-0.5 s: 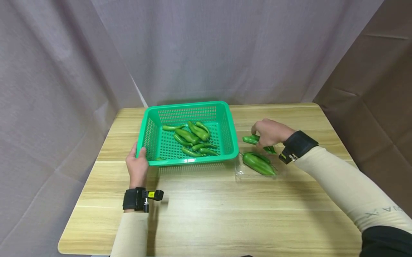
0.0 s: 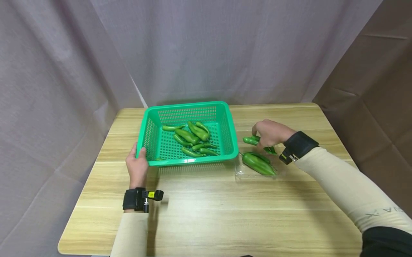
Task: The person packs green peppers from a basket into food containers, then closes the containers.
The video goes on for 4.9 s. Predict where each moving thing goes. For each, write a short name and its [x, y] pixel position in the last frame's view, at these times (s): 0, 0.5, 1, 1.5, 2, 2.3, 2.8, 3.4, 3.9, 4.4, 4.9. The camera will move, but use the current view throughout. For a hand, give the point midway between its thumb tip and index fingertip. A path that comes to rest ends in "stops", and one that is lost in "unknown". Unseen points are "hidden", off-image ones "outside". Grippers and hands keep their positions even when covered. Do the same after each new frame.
bunch of green peppers: [260, 143] [261, 145] [260, 146] [261, 148] [260, 149] [260, 150] [260, 151] stops
right hand: [261, 143] [263, 144] [263, 147] [263, 148] [262, 148] [262, 149] [263, 149] stops

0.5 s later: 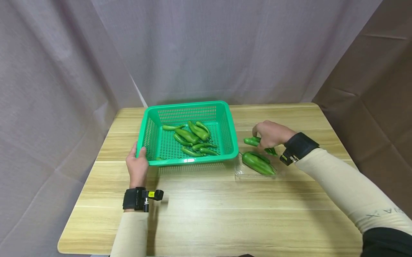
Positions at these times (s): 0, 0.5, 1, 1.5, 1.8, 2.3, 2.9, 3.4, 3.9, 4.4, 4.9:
bunch of green peppers: [261, 145] [260, 146] [261, 148] [260, 148] [260, 149] [260, 151] stops
right hand: [263, 144] [263, 147] [263, 148] [262, 148] [262, 148] [263, 149] [263, 150] [263, 150] stops

